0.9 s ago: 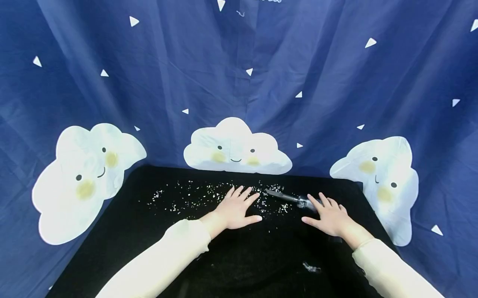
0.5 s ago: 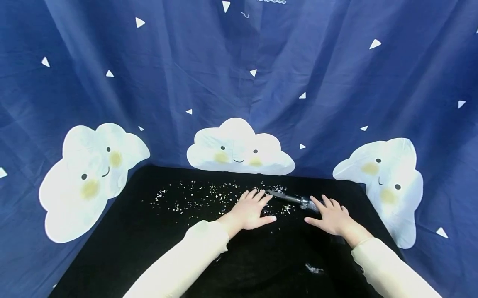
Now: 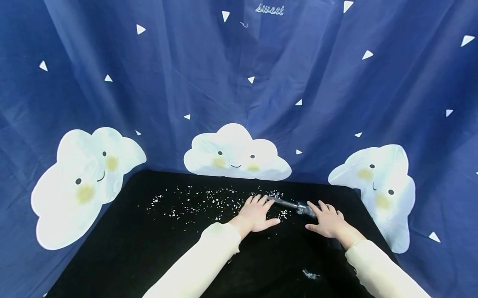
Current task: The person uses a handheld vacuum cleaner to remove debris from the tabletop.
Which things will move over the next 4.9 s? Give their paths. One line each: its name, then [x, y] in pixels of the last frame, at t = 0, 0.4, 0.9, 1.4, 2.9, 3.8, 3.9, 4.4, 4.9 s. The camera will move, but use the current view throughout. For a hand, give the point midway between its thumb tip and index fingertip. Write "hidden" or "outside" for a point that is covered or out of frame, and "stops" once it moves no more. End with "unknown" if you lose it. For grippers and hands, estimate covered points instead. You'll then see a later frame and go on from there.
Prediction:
black handheld vacuum cleaner: [308, 210] [308, 210] [308, 210] [315, 212] [309, 209] [301, 202] stops
left hand: [275, 211] [278, 211] [279, 211] [279, 211] [280, 207] [282, 206] stops
right hand: [307, 216] [308, 216] [309, 215] [317, 215] [310, 213] [299, 203] [300, 198] [299, 202] [301, 214]

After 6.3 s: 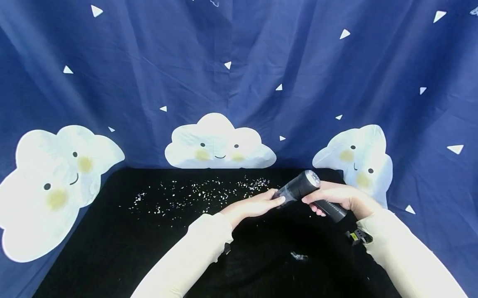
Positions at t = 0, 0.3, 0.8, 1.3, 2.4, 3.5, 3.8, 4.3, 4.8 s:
left hand: [282, 200] [283, 201] [285, 201] [285, 200] [288, 199] [282, 192] [280, 190] [282, 187] [284, 184]

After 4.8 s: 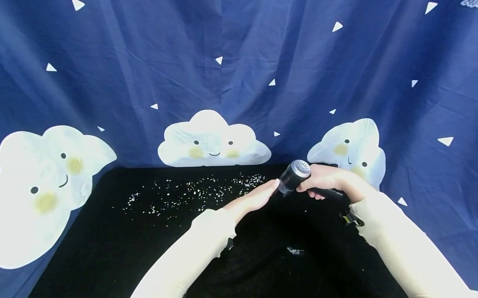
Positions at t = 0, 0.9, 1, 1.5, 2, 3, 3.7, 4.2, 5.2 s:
left hand: [279, 181] [274, 176] stops

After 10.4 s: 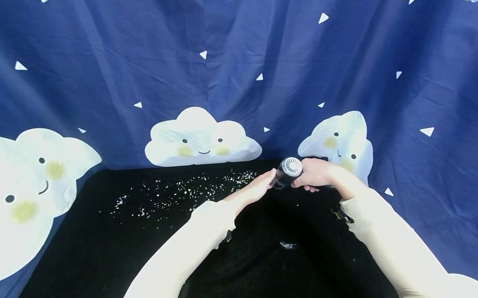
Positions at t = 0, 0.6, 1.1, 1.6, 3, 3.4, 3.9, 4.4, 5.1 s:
black handheld vacuum cleaner: [288, 173] [285, 170] [280, 168] [277, 168] [279, 166] [276, 167] [279, 168] stops
left hand: [277, 171] [274, 169] [269, 166] [267, 166] [269, 164] [267, 166] [271, 167] [276, 169] [275, 167]
right hand: [296, 188] [292, 186] [286, 182] [284, 182] [287, 181] [283, 182] [288, 183] [293, 184] [292, 182]

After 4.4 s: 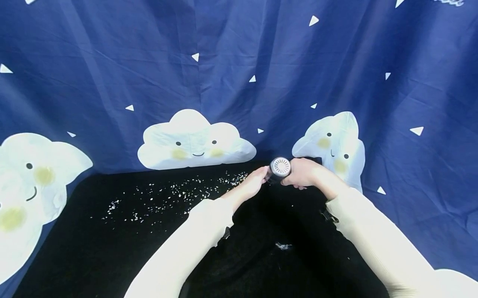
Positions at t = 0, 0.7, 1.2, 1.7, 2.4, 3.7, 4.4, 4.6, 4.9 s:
black handheld vacuum cleaner: [279, 171] [277, 169] [272, 167] [273, 168] [275, 168] [272, 169] stops
left hand: [270, 170] [269, 168] [262, 165] [264, 167] [268, 168] [265, 168] [259, 166] stops
right hand: [287, 185] [286, 183] [279, 181] [280, 181] [283, 182] [278, 184] [273, 185] stops

